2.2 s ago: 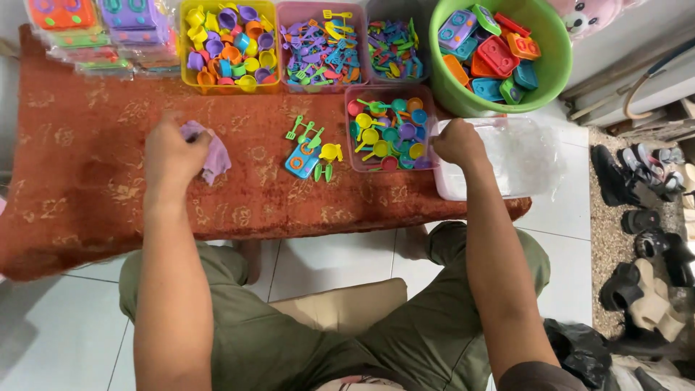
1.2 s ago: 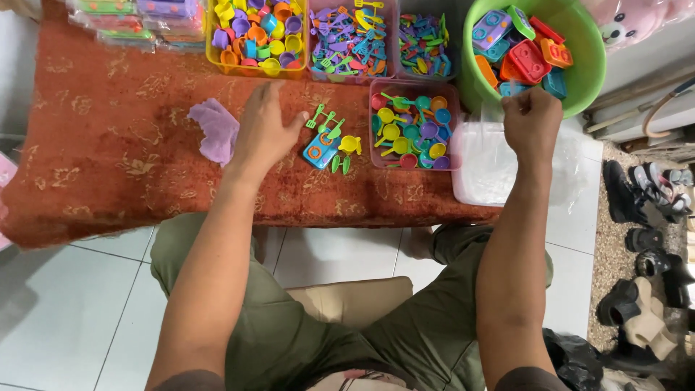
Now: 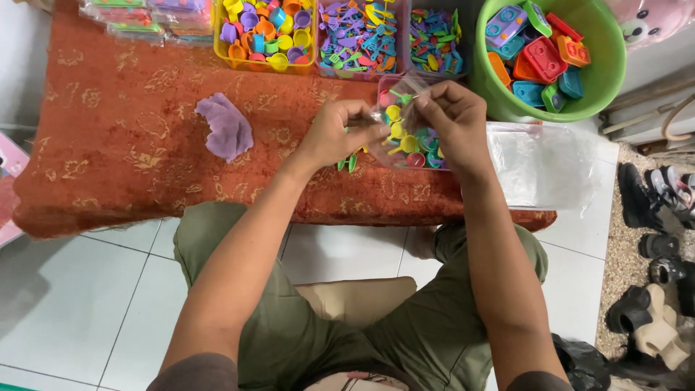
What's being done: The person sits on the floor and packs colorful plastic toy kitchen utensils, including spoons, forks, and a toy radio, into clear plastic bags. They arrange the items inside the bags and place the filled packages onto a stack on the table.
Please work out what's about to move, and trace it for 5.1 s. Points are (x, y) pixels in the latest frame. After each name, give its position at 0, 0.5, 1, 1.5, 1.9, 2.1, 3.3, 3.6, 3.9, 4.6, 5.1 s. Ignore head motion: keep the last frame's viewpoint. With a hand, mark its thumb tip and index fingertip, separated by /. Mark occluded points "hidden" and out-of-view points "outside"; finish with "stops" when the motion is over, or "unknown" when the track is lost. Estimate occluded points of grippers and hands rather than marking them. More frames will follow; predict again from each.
clear plastic bag: (396, 117) (327, 88) (305, 80) (299, 71) (286, 72) (286, 72) (368, 119) (367, 133) (362, 131) (362, 114) (359, 145)
blue toy stove: (327, 147) (327, 147) (327, 147) (327, 147) (324, 153) (330, 155) (410, 67) (417, 61) (442, 48) (388, 107) (404, 75)
left hand: (389, 131)/(383, 128) (315, 71)/(311, 66) (294, 61)/(293, 49) (279, 44)/(292, 38) (268, 38)/(277, 37) (267, 39)/(276, 39) (374, 104)/(373, 107) (381, 120)/(385, 117) (374, 105)/(376, 102) (378, 95)/(341, 45) (366, 91)/(365, 89)
right hand: (419, 98)/(418, 99) (406, 127)/(406, 125) (398, 101)/(394, 94) (330, 124)/(330, 125) (321, 152)/(308, 138) (327, 157)/(312, 140) (427, 47)/(423, 42) (432, 49)/(438, 36) (456, 39)/(455, 33) (390, 81)/(390, 89) (414, 57)/(405, 55)

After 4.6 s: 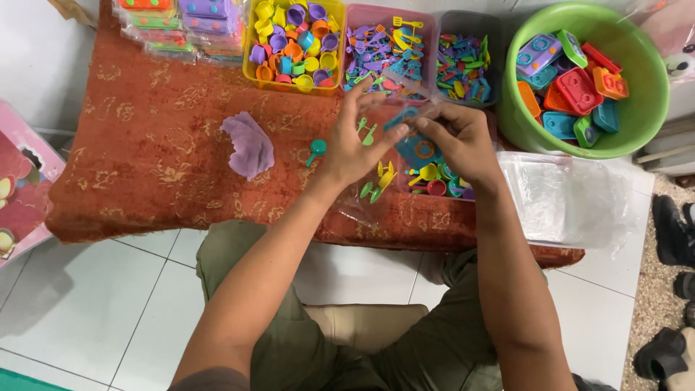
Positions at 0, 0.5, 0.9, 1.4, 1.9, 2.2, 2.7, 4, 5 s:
clear plastic bag: (386, 147) (381, 176) (378, 186) (382, 181) (392, 170) (399, 155) (406, 135) (433, 101) (355, 98)
blue toy stove: (413, 138) (430, 107) (439, 98) (430, 122) (426, 130) (420, 133) (408, 130) (422, 109) (325, 153)
left hand: (403, 130)/(369, 78) (391, 124)/(390, 120) (405, 146)/(408, 141) (407, 141)/(406, 141) (407, 142)/(407, 136) (406, 137)/(406, 134) (397, 122)/(397, 111) (377, 168)/(379, 147) (396, 167)/(321, 90)
right hand: (417, 116)/(416, 123) (443, 93)/(434, 91) (452, 96)/(463, 72) (437, 114)/(437, 89) (429, 115)/(424, 96) (414, 124)/(419, 100) (422, 118)/(425, 109) (457, 83)/(464, 79) (369, 72)/(371, 79)

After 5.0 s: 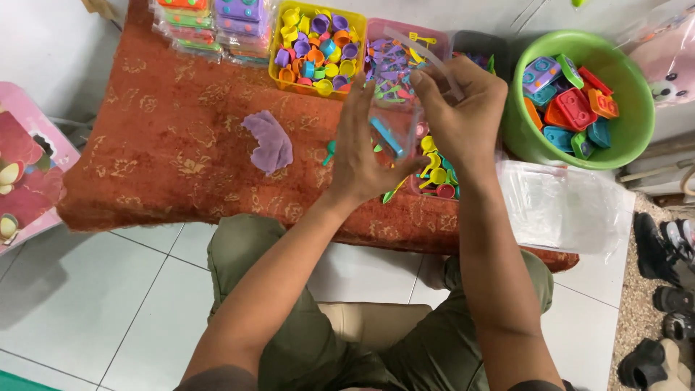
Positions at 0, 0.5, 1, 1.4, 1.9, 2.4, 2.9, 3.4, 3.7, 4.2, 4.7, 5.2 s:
clear plastic bag: (400, 96) (325, 67) (322, 107) (338, 152) (380, 225) (394, 220) (402, 245) (422, 275) (435, 298) (433, 262) (408, 209) (347, 171)
blue toy stove: (386, 137) (359, 163) (334, 188) (344, 227) (367, 264) (374, 274) (380, 310) (396, 302) (404, 324) (400, 320) (385, 273) (372, 243)
green toy knife: (380, 190) (380, 190) (385, 188) (389, 186) (435, 149) (401, 185) (401, 210) (443, 262) (417, 287) (396, 294) (377, 254) (363, 229)
green toy spoon: (389, 195) (389, 195) (394, 190) (398, 186) (452, 154) (434, 181) (419, 204) (446, 259) (434, 279) (413, 295) (392, 256) (374, 232)
left hand: (429, 160)/(369, 87) (324, 91)/(322, 63) (319, 106)/(338, 101) (334, 159)/(351, 148) (384, 206)/(399, 195) (387, 223)/(403, 204) (392, 261)/(410, 234) (405, 307)/(417, 268) (414, 323)/(427, 301) (409, 320)/(419, 302) (388, 274)/(395, 256) (355, 217)/(373, 195)
right hand: (415, 73)/(416, 79) (389, 124)/(390, 132) (375, 196)/(377, 179) (401, 192)/(395, 182) (453, 159)/(474, 142) (421, 180)/(430, 169) (422, 219)/(420, 186) (461, 253)/(455, 239) (484, 310)/(467, 274) (414, 278)/(414, 264) (388, 258)/(389, 252) (361, 228)/(365, 223)

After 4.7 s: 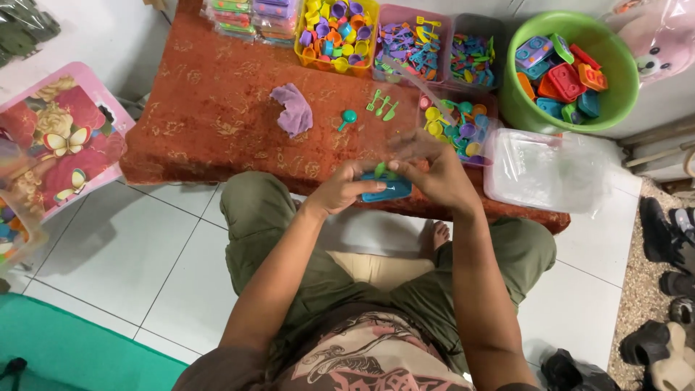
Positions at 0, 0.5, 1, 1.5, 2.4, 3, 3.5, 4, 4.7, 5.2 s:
clear plastic bag: (404, 130) (359, 110) (360, 103) (350, 95) (310, 77) (307, 78) (348, 107) (369, 126) (380, 134) (376, 133)
blue toy stove: (387, 188) (377, 169) (373, 161) (363, 148) (329, 126) (332, 129) (354, 162) (371, 158) (360, 163) (359, 157)
green toy knife: (380, 169) (370, 158) (366, 154) (356, 149) (325, 131) (328, 131) (350, 163) (354, 162) (359, 161) hidden
green toy spoon: (392, 174) (379, 162) (375, 158) (361, 153) (328, 133) (333, 136) (352, 167) hidden hidden hidden
yellow toy fork: (407, 137) (407, 137) (407, 137) (407, 137) (407, 137) (394, 137) (379, 138) (402, 127) (402, 97) (393, 100)
yellow toy spoon: (400, 136) (400, 136) (400, 136) (400, 136) (400, 136) (391, 137) (380, 139) hidden hidden hidden
left hand: (389, 187)/(394, 174) (364, 152)/(380, 139) (359, 129)/(379, 131) (361, 126)/(359, 140) (329, 103)/(338, 109) (335, 98)/(341, 99) (355, 129)/(358, 141) (363, 115)/(375, 106) (390, 123)/(399, 113) (388, 121)/(398, 111)
right hand: (387, 166)/(389, 162) (367, 148)/(371, 146) (366, 145)/(372, 145) (375, 121)/(374, 115) (390, 100)/(395, 96) (393, 133)/(391, 130) (383, 129)/(385, 128) (385, 158)/(397, 154) (406, 92)/(399, 82) (400, 104)/(390, 95)

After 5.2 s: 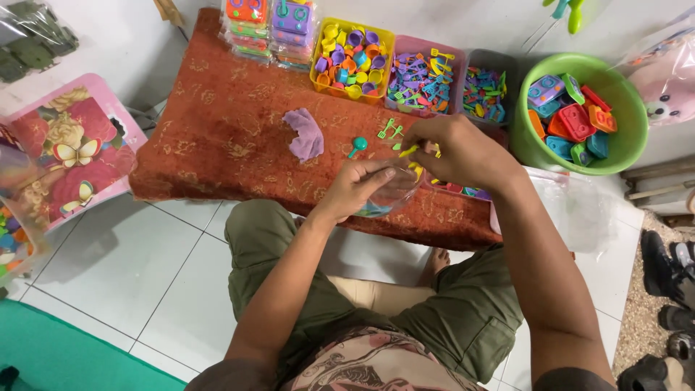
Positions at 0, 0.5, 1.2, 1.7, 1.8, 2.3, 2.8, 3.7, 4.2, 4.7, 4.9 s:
clear plastic bag: (391, 185) (392, 187) (396, 186) (401, 184) (401, 184) (404, 194) (412, 170) (429, 145) (466, 122) (467, 95) (470, 93)
blue toy stove: (372, 207) (373, 210) (376, 213) (381, 211) (381, 212) (387, 219) (400, 198) (402, 193) (429, 161) (420, 142) (431, 132)
green toy knife: hidden hidden hidden hidden hidden hidden hidden (400, 190) (413, 164) (425, 140) (429, 131)
yellow toy fork: (408, 151) (409, 157) (407, 146) (413, 155) (411, 149) (419, 172) (430, 149) (449, 130) (434, 140) (424, 117) (440, 103)
yellow toy spoon: hidden hidden hidden hidden hidden hidden hidden (454, 144) (426, 145) (418, 123) (432, 112)
left hand: (404, 175)/(414, 164) (403, 175)/(413, 163) (404, 175)/(416, 163) (409, 181)/(417, 162) (412, 185)/(420, 164) (418, 179)/(429, 164) (415, 164)/(428, 138) (412, 199)/(414, 175) (434, 163)/(441, 138) (423, 151)/(426, 131) (432, 132)/(441, 115)
right hand: (416, 156)/(406, 147) (416, 155)/(403, 152) (415, 147)/(406, 138) (419, 156)/(408, 149) (421, 150)/(410, 143) (425, 163)/(414, 160) (420, 152)/(426, 131) (455, 117)/(452, 113) (501, 89)/(518, 55) (425, 123)/(428, 119) (439, 109)/(438, 115)

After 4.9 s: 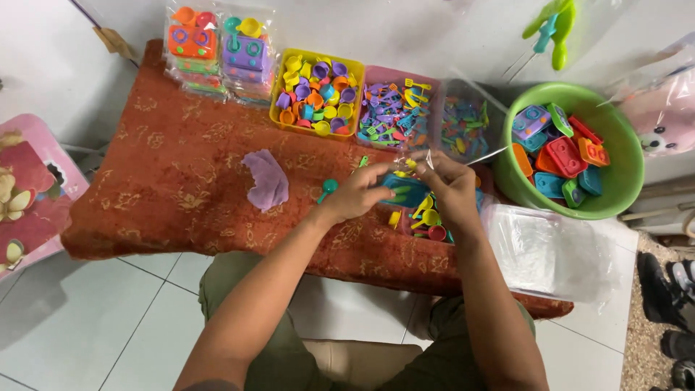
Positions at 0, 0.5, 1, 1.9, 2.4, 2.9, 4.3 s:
clear plastic bag: (445, 147) (439, 146) (437, 149) (438, 151) (438, 158) (440, 163) (433, 161)
green toy knife: (401, 190) (401, 180) (402, 179) (412, 184) (414, 190) (416, 189) hidden
green toy spoon: (399, 199) (405, 188) (405, 186) (411, 194) hidden hidden hidden
yellow toy fork: (409, 163) (406, 153) (408, 154) (413, 158) (415, 169) (416, 170) (416, 177)
left hand: (404, 190)/(414, 169) (404, 170)/(411, 159) (400, 170)/(404, 159) (404, 189)/(409, 157) (410, 181)/(416, 173) (405, 177)/(412, 169) (400, 176)/(410, 167)
right hand: (410, 167)/(410, 173) (412, 175)/(418, 160) (415, 171)/(421, 154) (421, 163)/(416, 174) (424, 164)/(427, 158) (419, 167)/(423, 158) (417, 172)/(422, 163)

